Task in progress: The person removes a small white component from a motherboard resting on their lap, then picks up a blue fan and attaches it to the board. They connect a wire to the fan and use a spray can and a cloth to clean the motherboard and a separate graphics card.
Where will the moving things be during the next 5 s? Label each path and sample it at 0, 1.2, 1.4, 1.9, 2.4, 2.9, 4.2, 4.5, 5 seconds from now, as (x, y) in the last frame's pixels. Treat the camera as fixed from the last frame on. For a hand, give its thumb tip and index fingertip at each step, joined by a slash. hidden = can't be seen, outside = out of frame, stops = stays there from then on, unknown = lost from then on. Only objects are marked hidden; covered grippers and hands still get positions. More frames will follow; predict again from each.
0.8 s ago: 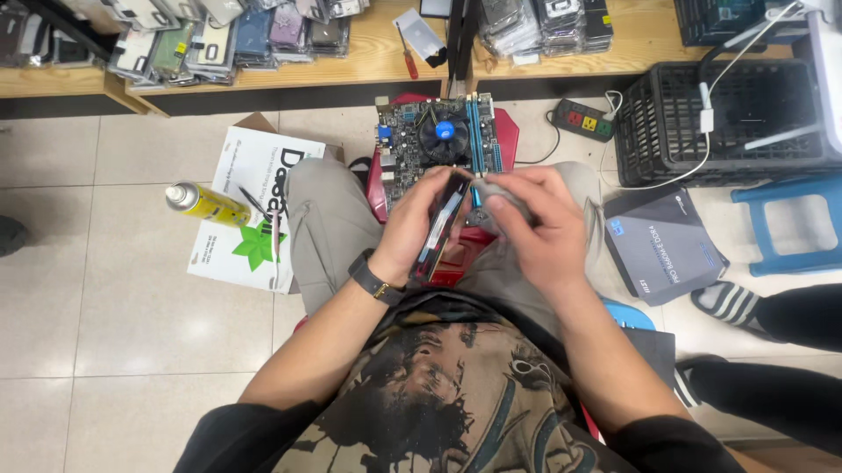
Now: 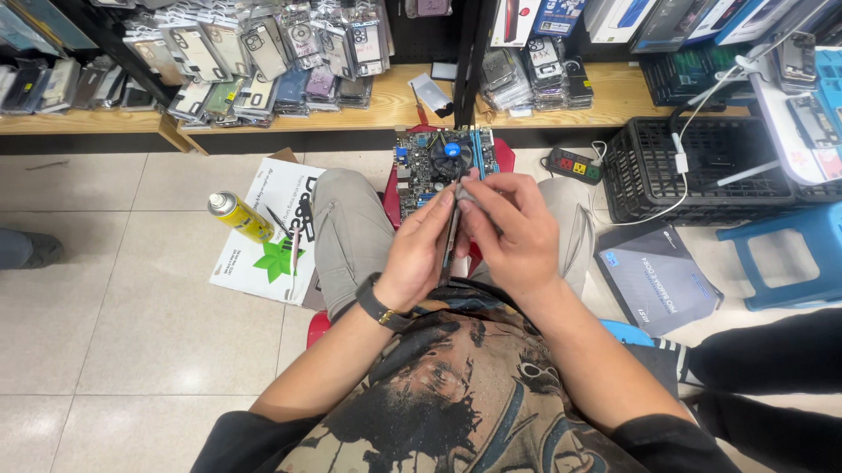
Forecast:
black RAM stick with white label: (451, 234) (440, 229) (439, 229) (439, 219) (438, 214) (432, 216) (437, 229) (430, 257) (430, 249)
gray cleaning cloth: (470, 197) hidden hidden hidden hidden hidden (462, 213) hidden hidden
left hand: (449, 204)/(471, 184) (393, 193)/(467, 178) (396, 188)/(471, 174) (395, 177)/(472, 164) (403, 181)/(473, 167) (383, 187)/(453, 156) (440, 198)/(459, 154) (427, 191)/(470, 157) (414, 187)/(463, 159)
right hand: (473, 206)/(471, 189) (437, 269)/(429, 259) (449, 243)/(442, 231) (457, 247)/(445, 232) (438, 273)/(419, 261) (443, 253)/(436, 242) (460, 226)/(456, 195) (442, 235)/(436, 214) (433, 281)/(422, 266)

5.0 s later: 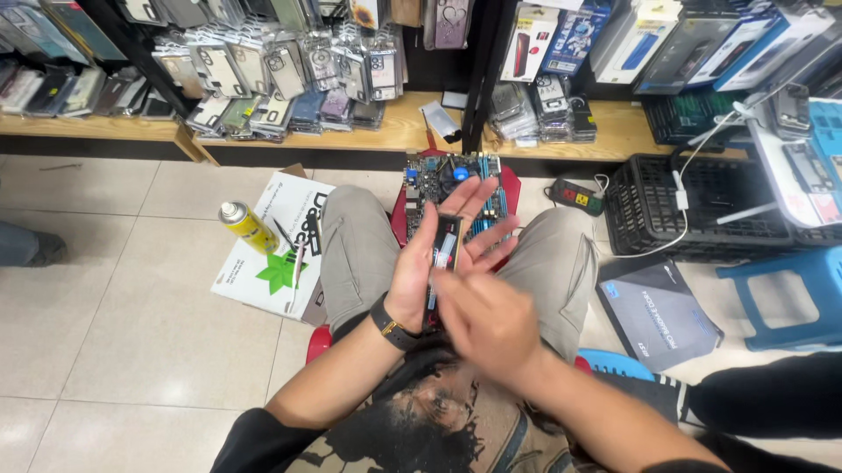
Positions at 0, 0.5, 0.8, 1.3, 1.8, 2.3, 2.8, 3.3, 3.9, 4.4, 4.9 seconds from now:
black RAM stick with white label: (442, 269) (446, 272) (451, 273) (456, 262) (459, 255) (463, 263) (457, 243) (460, 241) (437, 224) (470, 250) (416, 185)
gray cleaning cloth: hidden hidden (469, 223) (489, 309) (494, 286) (487, 289) (477, 297) (481, 272) (471, 297) (489, 266) (467, 309)
left hand: (430, 209)/(478, 185) (411, 203)/(489, 185) (450, 211)/(487, 181) (454, 213)/(489, 184) (451, 209)/(465, 220) (460, 220)/(461, 228) (444, 198)/(448, 209) (448, 192)/(450, 207) (417, 175)/(424, 191) (458, 198)/(463, 220) (376, 139)/(391, 157)
right hand: (443, 301)/(433, 285) (457, 265)/(447, 250) (475, 238)/(469, 221) (470, 248)/(464, 239) (491, 226)/(491, 212) (482, 223)/(479, 213) (461, 242)/(462, 234) (472, 220)/(469, 213) (454, 254)/(451, 250) (487, 206)/(488, 199) (455, 269)/(456, 257)

